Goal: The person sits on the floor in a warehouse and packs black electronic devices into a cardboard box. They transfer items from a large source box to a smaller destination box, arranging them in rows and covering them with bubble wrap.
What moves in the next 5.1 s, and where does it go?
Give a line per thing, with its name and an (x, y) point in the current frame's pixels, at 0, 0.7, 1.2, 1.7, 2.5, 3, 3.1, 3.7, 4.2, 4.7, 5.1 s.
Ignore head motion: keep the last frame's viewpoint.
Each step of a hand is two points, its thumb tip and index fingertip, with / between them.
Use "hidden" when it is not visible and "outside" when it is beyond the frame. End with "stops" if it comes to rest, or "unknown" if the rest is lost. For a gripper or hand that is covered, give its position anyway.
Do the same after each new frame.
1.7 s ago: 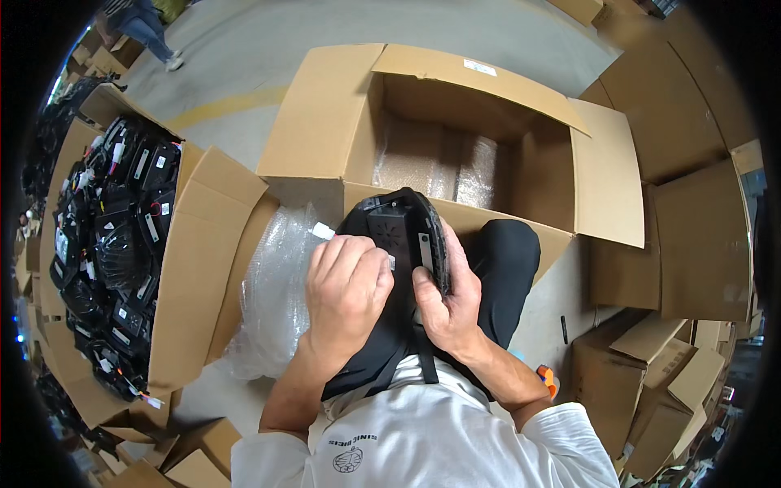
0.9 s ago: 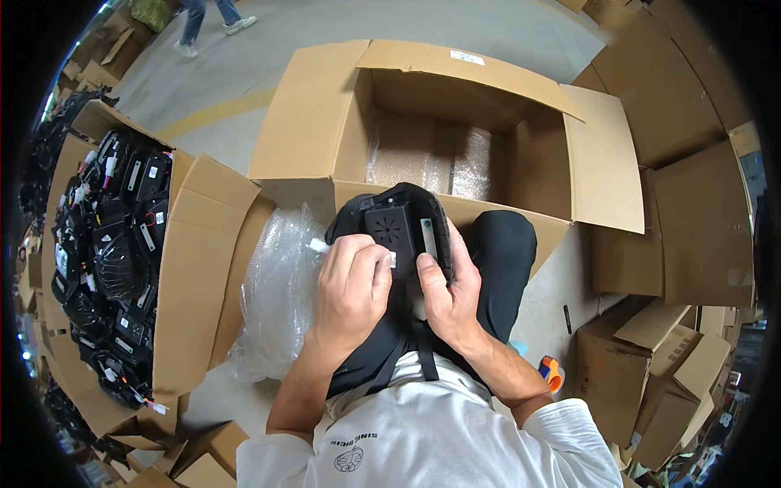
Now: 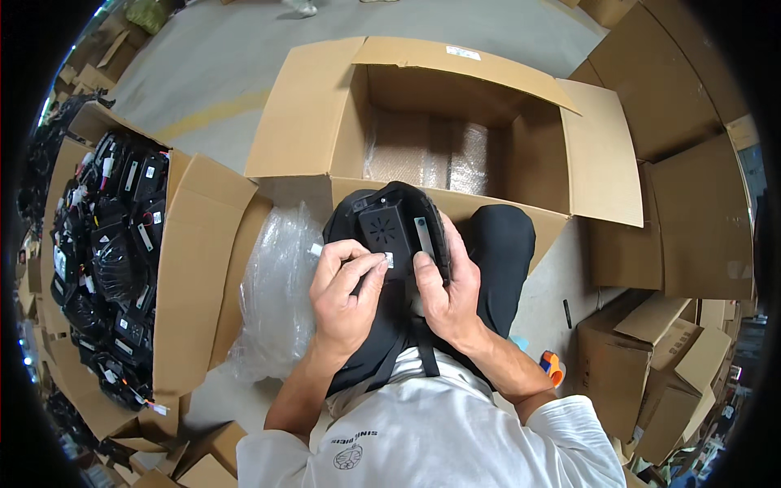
black plastic-wrapped device: (400, 228) (401, 233) (416, 233) (351, 200) hidden hidden hidden (388, 124) stops
black plastic-wrapped device: hidden hidden hidden hidden hidden hidden hidden (55, 262) (297, 161) (373, 181) (374, 195)
small white sticker: hidden hidden hidden hidden hidden hidden hidden hidden (301, 145) (374, 174) (374, 192)
left hand: (385, 266)/(377, 255) (372, 262)/(364, 254) (387, 273)/(363, 238) (361, 255)/(315, 204) (380, 187)/(368, 162) (344, 199)/(329, 185) (286, 210)/(274, 200) (68, 290)/(48, 273) (273, 219)/(286, 191) (345, 233)/(359, 211) (369, 207)/(364, 187)
right hand: (422, 255)/(437, 209) (427, 252)/(436, 211) (430, 254)/(437, 214) (401, 288)/(418, 161) (394, 125)/(400, 126) (396, 164)/(400, 156) (413, 176)/(413, 167) (446, 176)/(446, 161) (350, 160)/(337, 161) (397, 195)/(390, 178) (392, 214)/(391, 194)

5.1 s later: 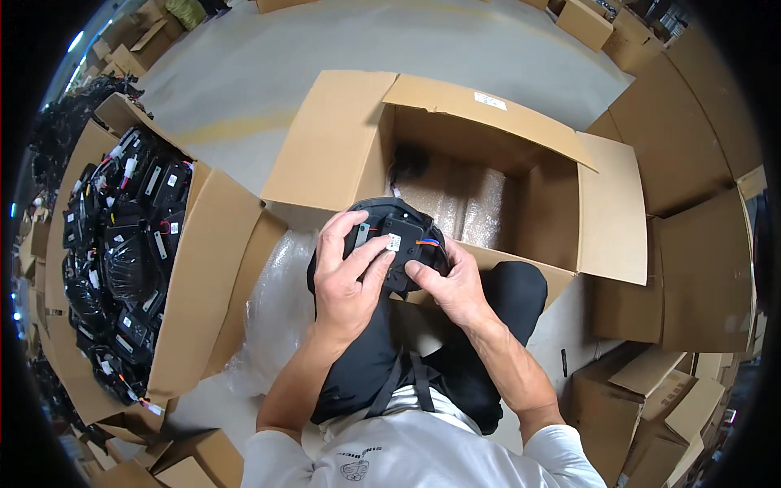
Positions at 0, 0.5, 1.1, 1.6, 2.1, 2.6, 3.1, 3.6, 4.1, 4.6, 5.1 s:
small white sticker: (393, 242) (393, 249) (395, 249) (396, 249) (391, 249) (385, 256) (385, 262) (379, 259) (383, 251) (383, 251) (382, 259)
left hand: (386, 256)/(384, 237) (386, 256)/(385, 239) (389, 254)/(385, 244) (390, 257)/(389, 244) (378, 256)/(376, 243) (372, 258)/(378, 248) (371, 262)/(377, 255) (369, 263)/(373, 252) (365, 260)/(369, 258) (369, 255)/(375, 245) (374, 259)/(373, 257)
right hand: (408, 265)/(408, 244) (409, 275)/(412, 249) (410, 275)/(414, 249) (410, 275)/(414, 251) (409, 277)/(414, 250) (402, 287)/(416, 252) (403, 289)/(417, 248) (402, 283)/(413, 245) (403, 276)/(407, 246) stops

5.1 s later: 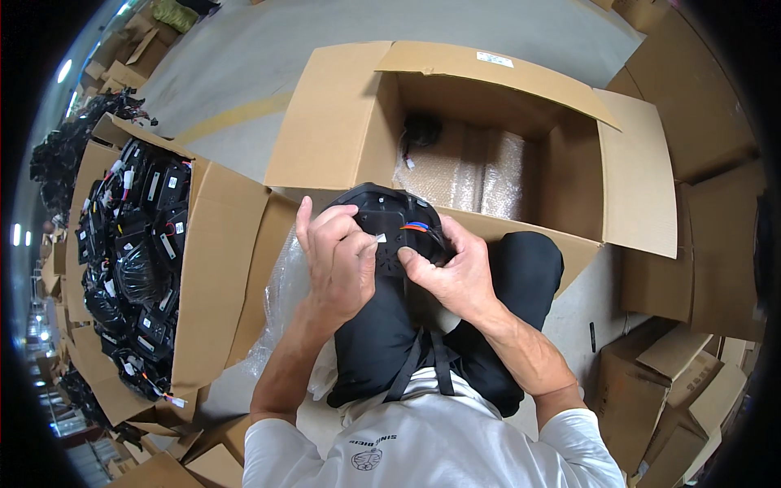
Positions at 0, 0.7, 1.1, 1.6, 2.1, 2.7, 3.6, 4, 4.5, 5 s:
black plastic-wrapped device: (388, 228) (410, 344) (426, 357) stops
small white sticker: (381, 238) (350, 246) (422, 263) (461, 227) (460, 212) (455, 70) (463, 73) (466, 71) (466, 71) hidden
open cardboard box with white label: (478, 159) (478, 159) (478, 159) (478, 159) (478, 159) (492, 150) (490, 169) (486, 173) (491, 167) (496, 147)
left hand: (374, 238)/(370, 237) (344, 251)/(339, 248) (410, 265)/(412, 256) (454, 246)/(450, 223) (455, 219)/(459, 216) (457, 74)/(452, 77) (467, 71)/(462, 73) (452, 71)/(443, 78) (460, 84)/(446, 81) (459, 11)/(451, 4)
right hand: (405, 256)/(412, 221) (435, 348)/(430, 319) (443, 282)/(449, 253) (472, 236)/(471, 233) (469, 223)/(466, 223) (500, 116)/(515, 89) (492, 141)/(497, 119) (486, 149)/(494, 122) (489, 148)/(494, 128) (486, 133)/(486, 110)

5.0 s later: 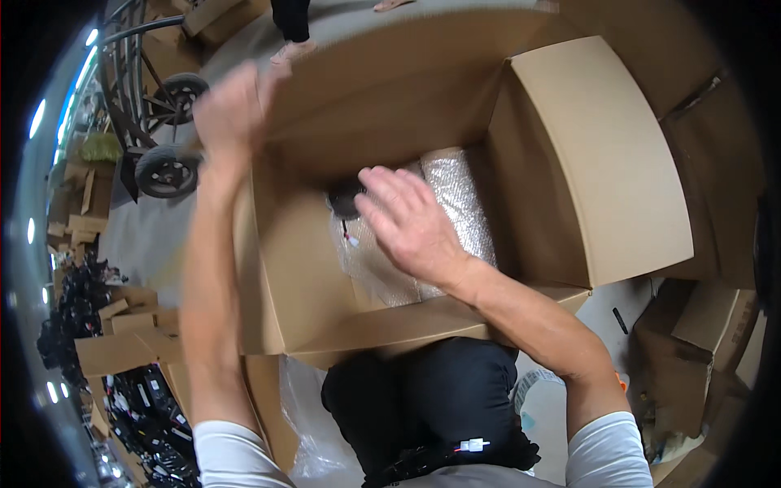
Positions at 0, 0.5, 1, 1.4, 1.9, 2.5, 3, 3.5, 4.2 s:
black plastic-wrapped device: (421, 465) (421, 465) (421, 465) outside (386, 251) (401, 200) (377, 201) (381, 215) (381, 215)
open cardboard box with white label: (421, 207) (418, 218) (393, 238) stops
left hand: (275, 81)/(260, 80) (348, 106)/(316, 91) (426, 467)/(413, 434) outside (393, 375)/(370, 342) (400, 394)/(401, 380) (401, 392)/(403, 376) (413, 375)/(410, 370) (147, 416)/(106, 415)
right hand: (384, 230)/(369, 202) (396, 233)/(380, 215) (422, 265)/(414, 251) (421, 469)/(400, 432) (386, 225)/(400, 195) (401, 189)/(400, 179) (384, 212)/(383, 184) (366, 237)/(352, 222) (474, 270)/(462, 238)

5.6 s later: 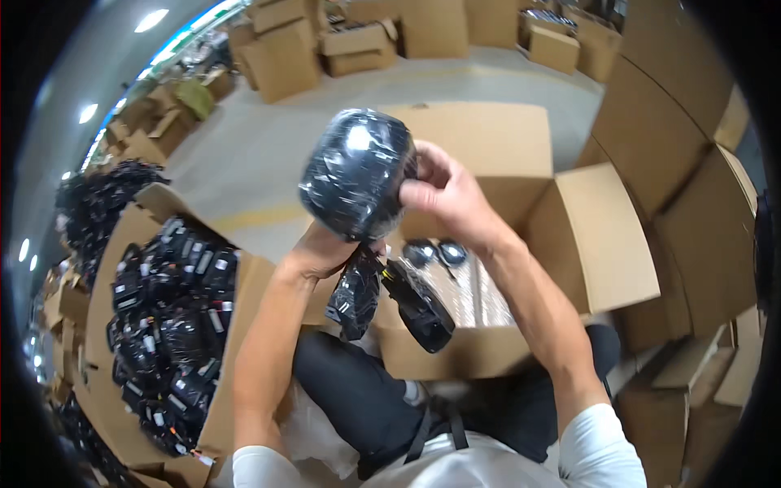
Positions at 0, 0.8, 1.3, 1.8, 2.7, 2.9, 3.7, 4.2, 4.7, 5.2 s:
black plastic-wrapped device: (358, 173) (490, 254) stops
black plastic-wrapped device: (421, 307) (437, 265) (439, 228) (450, 249) (515, 251) stops
black plastic-wrapped device: (355, 295) (419, 270) (437, 254) (440, 252) (443, 261) (436, 244) (426, 283) (434, 292) (429, 289) (424, 286)
black plastic-wrapped device: hidden hidden hidden hidden hidden hidden hidden hidden (191, 320) (196, 339)
left hand: (382, 219)/(383, 221) (419, 242)/(420, 246) (395, 223)/(402, 232) (431, 243)/(434, 247) (448, 278)/(434, 258) (423, 243)/(419, 237) (482, 323)/(480, 291) (472, 315)/(471, 289) (386, 274)/(375, 256) (214, 302)/(198, 306)
right hand: (397, 198)/(393, 148) (496, 241)/(503, 245) (476, 257)/(481, 250) (476, 236)/(446, 257) (506, 271)/(510, 256) (486, 262)/(492, 275) (433, 286)/(432, 284) (444, 290)/(440, 290) (444, 293)/(449, 285) (496, 311)/(496, 299)

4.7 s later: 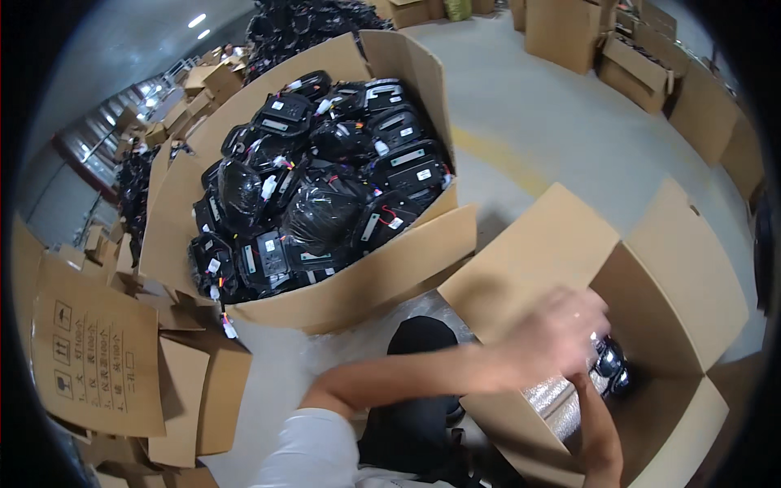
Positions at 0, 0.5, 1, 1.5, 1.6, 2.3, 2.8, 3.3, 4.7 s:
black plastic-wrapped device: (388, 222) (367, 223) (585, 280) (609, 363) (574, 372) (563, 362) stops
black plastic-wrapped device: (323, 213) (312, 235) (486, 345) (587, 335) (585, 335) (594, 316) (592, 385) (582, 384) (580, 392)
left hand: (568, 354)/(577, 331) (364, 211)/(340, 197) (572, 229)/(551, 251) (611, 237)/(599, 282) (603, 239)/(593, 281) (582, 232)/(591, 273) (615, 271)/(593, 286) (619, 285)/(603, 302) (266, 251)/(222, 217)
right hand: (546, 358)/(554, 354) (568, 418)/(576, 407) (611, 393)/(647, 369) (610, 355)/(615, 346) (588, 360)/(585, 357) (607, 341)/(597, 331) (604, 379)/(598, 375) (592, 383)/(587, 379) (590, 438)/(597, 429)

